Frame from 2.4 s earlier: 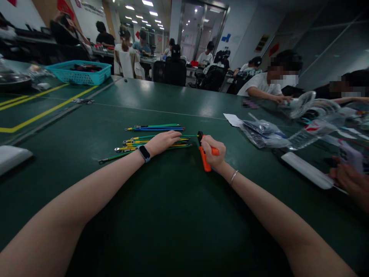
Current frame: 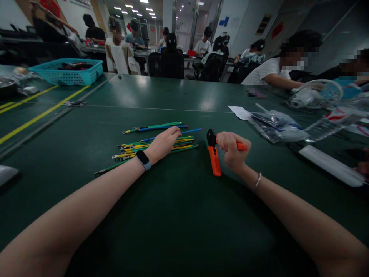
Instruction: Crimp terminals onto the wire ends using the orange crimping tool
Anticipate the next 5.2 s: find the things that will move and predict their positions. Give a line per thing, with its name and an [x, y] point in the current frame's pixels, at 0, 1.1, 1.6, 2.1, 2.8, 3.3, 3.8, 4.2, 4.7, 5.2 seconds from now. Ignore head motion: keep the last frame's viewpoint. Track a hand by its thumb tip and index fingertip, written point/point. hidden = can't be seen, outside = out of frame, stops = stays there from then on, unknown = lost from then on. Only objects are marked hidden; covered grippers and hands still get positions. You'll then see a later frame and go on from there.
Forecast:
blue wire: [171, 135] [177, 141] [171, 137] [170, 135] [165, 135] [161, 137] stops
blue wire: [161, 129] [161, 129] [161, 129] [161, 129] [161, 129] [161, 129] [163, 130] [166, 133] [165, 133] [171, 129]
left hand: [175, 136]/[181, 136] [184, 148]/[189, 147] [182, 142]/[186, 142] [180, 140]/[185, 140] [172, 135]/[176, 137] [174, 134]/[174, 133] [175, 135]/[171, 133] [175, 135]/[175, 136] [175, 135]/[174, 135] [170, 134]/[177, 132]
right hand: [226, 133]/[227, 151] [226, 134]/[228, 151] [222, 137]/[226, 152] [217, 148]/[219, 158] [221, 134]/[224, 151] [225, 134]/[229, 152] stops

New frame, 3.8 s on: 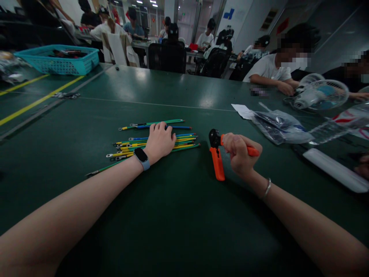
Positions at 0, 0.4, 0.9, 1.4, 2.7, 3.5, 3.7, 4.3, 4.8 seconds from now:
blue wire: [163, 128] [166, 132] [165, 132] [172, 127] [177, 135] [181, 136] stops
left hand: [176, 133]/[171, 131] [176, 133]/[176, 134] [175, 133]/[175, 133] [171, 132]/[178, 131] [180, 138]/[186, 137] [182, 142]/[187, 141] [180, 141]/[187, 139] [182, 141]/[188, 141] [184, 142]/[190, 144]

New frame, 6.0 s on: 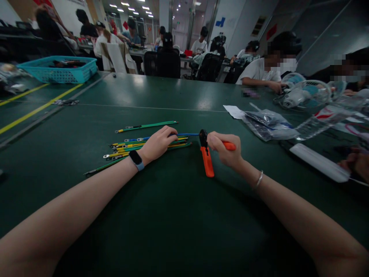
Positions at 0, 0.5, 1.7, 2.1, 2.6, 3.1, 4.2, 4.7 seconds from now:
blue wire: [170, 135] [157, 134] stops
green-yellow wire: [146, 125] [146, 125] [146, 125] [148, 129] [151, 132] [159, 129] [165, 134] [165, 134]
left hand: [170, 138]/[177, 140] [161, 134]/[165, 136] [171, 132]/[163, 128] [171, 133]/[164, 131] [170, 132]/[167, 133] [169, 131]/[173, 130] [172, 137]/[181, 136] [172, 138]/[182, 138]
right hand: [209, 136]/[216, 150] [219, 137]/[222, 154] stops

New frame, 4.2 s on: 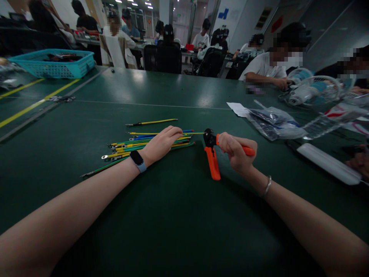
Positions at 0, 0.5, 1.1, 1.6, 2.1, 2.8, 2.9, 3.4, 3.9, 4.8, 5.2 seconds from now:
green-yellow wire: [167, 134] [167, 134] [167, 134] [166, 133] [164, 132] [166, 132] [166, 132] [166, 132] [156, 130] [153, 133] [153, 133]
left hand: [174, 137]/[184, 136] [175, 138]/[185, 138] [177, 139]/[184, 142] [178, 138]/[184, 141] [174, 136]/[182, 138] [175, 136]/[181, 140] [175, 136]/[181, 139] [175, 137]/[180, 140] [165, 130]/[172, 134] [172, 131]/[164, 124] [171, 131]/[164, 127]
right hand: [227, 138]/[231, 156] [226, 139]/[230, 156] [226, 139]/[230, 156] [224, 140]/[228, 156] [217, 143]/[225, 157] [218, 143]/[225, 157] [218, 142]/[224, 157] [215, 147]/[220, 159] [224, 139]/[226, 155] [225, 139]/[229, 157] [224, 138]/[227, 155]

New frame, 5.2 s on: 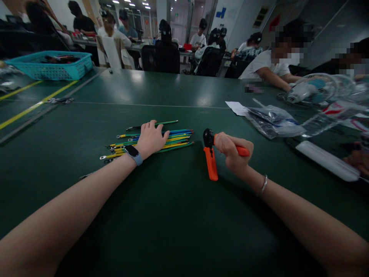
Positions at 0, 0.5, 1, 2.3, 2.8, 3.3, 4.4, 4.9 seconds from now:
yellow wire: [152, 125] [162, 123] [175, 129] [173, 131] [174, 133] [175, 132] [156, 130] hidden
left hand: [170, 131]/[163, 127] [170, 131]/[171, 126] [174, 136]/[184, 131] [176, 137]/[182, 134] [179, 140]/[183, 139] [180, 141]/[183, 141] [158, 129]/[164, 131] [183, 139]/[169, 125]
right hand: [222, 137]/[225, 154] [223, 138]/[226, 155] [223, 138]/[226, 155] [216, 140]/[223, 155] [218, 139]/[223, 155] [216, 144]/[219, 157] [224, 138]/[227, 157] [222, 139]/[225, 155]

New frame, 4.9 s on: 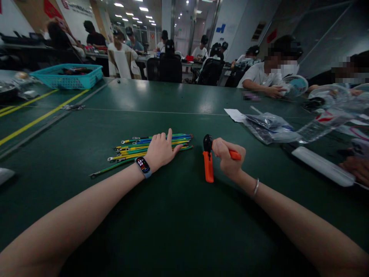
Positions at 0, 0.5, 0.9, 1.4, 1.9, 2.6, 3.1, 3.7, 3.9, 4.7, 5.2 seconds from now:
orange crimping tool: [210, 155] [210, 155] [210, 154] [209, 155] [208, 153] [207, 153] [208, 154] [207, 147] stops
bunch of colored wires: [151, 147] [151, 142] [150, 135] stops
left hand: [183, 143]/[171, 130] [176, 135]/[166, 127] [172, 128]/[164, 122] [174, 132]/[166, 126] [173, 128]/[166, 123] [173, 130]/[171, 126] [175, 131]/[176, 132] [177, 136]/[177, 135] stops
right hand: [217, 142]/[220, 157] [218, 142]/[221, 158] [216, 142]/[220, 157] [218, 142]/[221, 158] [216, 142]/[218, 157] [215, 144]/[218, 157] [210, 148]/[211, 154] [215, 130]/[220, 136] [216, 133]/[225, 137] [213, 148]/[217, 151] [215, 149]/[221, 156]

